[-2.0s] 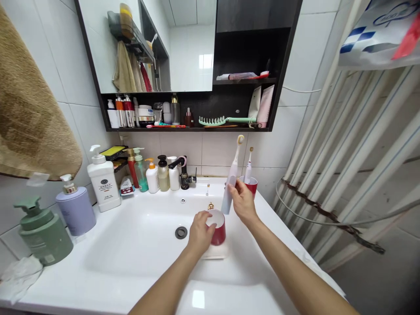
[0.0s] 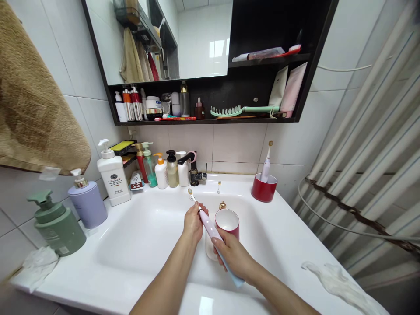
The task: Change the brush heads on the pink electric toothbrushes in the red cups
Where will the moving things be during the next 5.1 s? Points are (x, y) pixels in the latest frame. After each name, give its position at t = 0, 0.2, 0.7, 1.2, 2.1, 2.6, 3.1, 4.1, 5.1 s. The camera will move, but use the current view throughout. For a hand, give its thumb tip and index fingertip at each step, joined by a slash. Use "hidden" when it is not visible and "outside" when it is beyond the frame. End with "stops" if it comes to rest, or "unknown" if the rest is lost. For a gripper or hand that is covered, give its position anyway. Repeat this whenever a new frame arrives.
pink and blue electric toothbrush: (219, 244) (219, 244) (220, 246) (221, 246) (222, 249) (229, 236) (229, 227) (221, 247) (223, 247)
white toothbrush head: (194, 198) (194, 198) (194, 199) (195, 198) (191, 199) (204, 189) (214, 182) (212, 186) (212, 186)
white toothbrush head: (219, 186) (219, 186) (219, 186) (219, 186) (219, 186) (219, 186) (219, 186) (190, 194) (194, 194)
right hand: (213, 237)/(211, 242) (213, 237)/(212, 242) (213, 235)/(212, 242) (214, 236)/(213, 243) (215, 240)/(215, 247) (224, 224)/(221, 230) (225, 221)/(220, 224) (216, 240)/(213, 243) (216, 237)/(215, 243)

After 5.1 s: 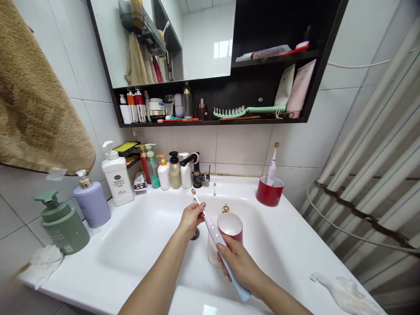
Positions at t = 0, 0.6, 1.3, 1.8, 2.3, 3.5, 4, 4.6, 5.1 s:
pink and blue electric toothbrush: (224, 253) (224, 251) (223, 251) (224, 251) (225, 252) (230, 208) (240, 186) (238, 168) (241, 166)
red cup: (231, 228) (231, 228) (231, 228) (231, 228) (231, 228) hidden (238, 207) (238, 187) (239, 187)
white toothbrush head: (196, 197) (199, 194) (199, 197) (200, 195) (202, 192) (230, 182) (245, 157) (240, 147) (243, 147)
left hand: (206, 203)/(202, 210) (206, 201)/(208, 207) (206, 202)/(208, 207) (207, 201)/(209, 208) (208, 200)/(211, 207) (222, 252)/(223, 240) (237, 209)/(236, 207) (238, 186)/(237, 185) (238, 186)/(236, 183)
right hand: (217, 243)/(216, 249) (218, 240)/(214, 242) (217, 242)/(212, 242) (218, 241)/(213, 241) (218, 240)/(214, 243) (228, 214)/(226, 213) (236, 187)/(234, 188) (236, 169)/(236, 168) (262, 178)/(267, 173)

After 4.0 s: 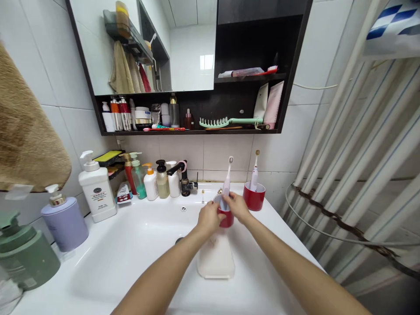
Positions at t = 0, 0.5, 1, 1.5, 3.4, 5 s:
pink and blue electric toothbrush: (226, 193) (223, 175) stops
pink patterned electric toothbrush: (254, 179) (254, 179) (249, 176) (242, 175) (306, 215) hidden
red cup: (224, 214) (224, 193) (226, 193) (226, 192) hidden (223, 193)
red cup: (254, 196) (254, 196) (247, 195) (241, 193) hidden hidden
white toothbrush head: (230, 165) (225, 155) stops
toothbrush head with yellow bristles: (257, 157) (257, 157) (251, 157) (243, 156) (309, 201) hidden
left hand: (223, 217)/(223, 215) (224, 194)/(223, 192) (225, 193)/(222, 191) (224, 194)/(220, 183) (233, 191)/(249, 217) (218, 246)/(218, 257)
right hand: (222, 195)/(220, 196) (222, 177)/(222, 175) (245, 185)/(250, 180) (249, 184)/(253, 178) (289, 194)/(290, 231) unknown

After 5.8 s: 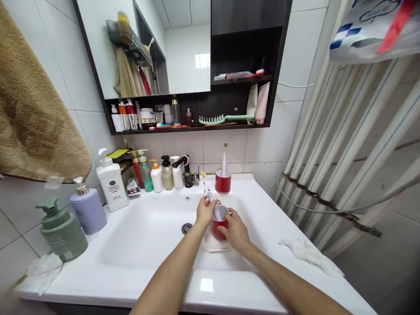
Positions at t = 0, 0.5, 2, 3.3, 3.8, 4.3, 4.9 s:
pink patterned electric toothbrush: (213, 205) (209, 197) (206, 231) (227, 202) (226, 204) (226, 204) (212, 223)
white toothbrush head: (205, 187) (205, 187) (205, 187) (205, 187) (205, 187) (197, 189) (184, 194)
toothbrush head with yellow bristles: (205, 180) (196, 167) (179, 197) (200, 186) stops
left hand: (214, 201)/(210, 197) (209, 189)/(208, 188) (186, 201)/(189, 205) (202, 192)/(200, 192) (202, 185)/(202, 186) (207, 188)/(208, 187) (191, 195)/(191, 197)
right hand: (222, 227)/(222, 223) (221, 225)/(220, 217) (210, 235)/(213, 246) (227, 212)/(225, 211) (225, 212)/(223, 209) (226, 213)/(224, 210) (217, 229)/(213, 229)

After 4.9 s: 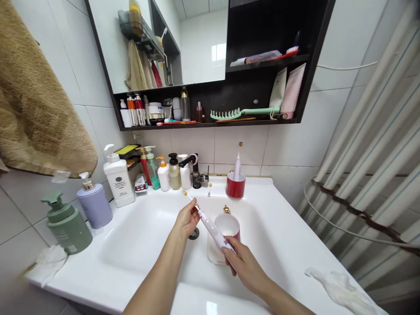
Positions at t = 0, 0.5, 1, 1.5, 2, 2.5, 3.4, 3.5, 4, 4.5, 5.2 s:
pink patterned electric toothbrush: (218, 236) (218, 238) (218, 240) (221, 237) (220, 237) (220, 238) (221, 238) (221, 238) (221, 241) (236, 197) (243, 201)
red cup: (228, 230) (228, 230) (228, 230) (228, 230) (228, 230) (228, 230) (228, 230) (228, 230) (228, 230) (229, 235) (246, 230)
white toothbrush head: (189, 197) (191, 194) (195, 194) (199, 191) (199, 190) (198, 191) (202, 190) (202, 190) (202, 190) (237, 159) (238, 172)
left hand: (197, 199)/(196, 202) (199, 199)/(196, 206) (203, 200)/(202, 207) (205, 200)/(207, 205) (204, 200)/(207, 204) (204, 200)/(206, 205) (207, 201)/(209, 207) (207, 200)/(209, 207) (208, 200)/(211, 207) (224, 230)/(225, 225) (243, 231)/(248, 228)
right hand: (224, 246)/(219, 243) (222, 245)/(217, 240) (220, 247)/(217, 247) (222, 244)/(220, 245) (222, 244)/(218, 246) (221, 245)/(216, 240) (222, 245)/(218, 247) (222, 244)/(219, 251) (221, 243)/(218, 251) (232, 198)/(229, 198) (243, 205)/(239, 206)

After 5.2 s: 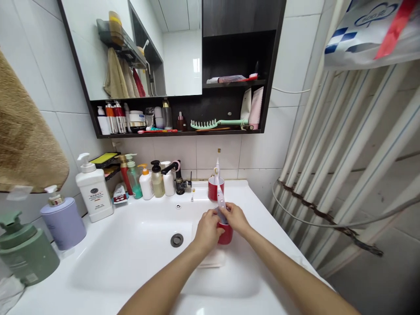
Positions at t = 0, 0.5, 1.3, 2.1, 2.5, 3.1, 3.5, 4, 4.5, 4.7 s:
pink and blue electric toothbrush: (217, 169) (217, 169) (231, 172) (227, 173) stops
pink patterned electric toothbrush: (221, 203) (239, 179) (214, 190) (212, 197) (204, 239) stops
red cup: (215, 189) (215, 189) (234, 186) (229, 189) stops
red cup: (224, 229) (239, 198) (215, 207) (208, 232) (205, 227) stops
white toothbrush head: (217, 177) (239, 158) (216, 167) (225, 163) (181, 197) (175, 199) stops
white toothbrush head: (219, 154) (219, 154) (230, 154) (226, 154) stops
left hand: (221, 230)/(225, 228) (238, 198)/(240, 196) (213, 211)/(216, 209) (204, 231)/(206, 223) (186, 209)/(191, 209) (182, 207)/(184, 208) stops
right hand: (220, 206)/(218, 208) (237, 181)/(237, 183) (225, 186)/(227, 181) (213, 194)/(211, 193) (197, 231)/(196, 231) (195, 236)/(195, 241) (195, 238)/(195, 243) (196, 239)/(197, 245) stops

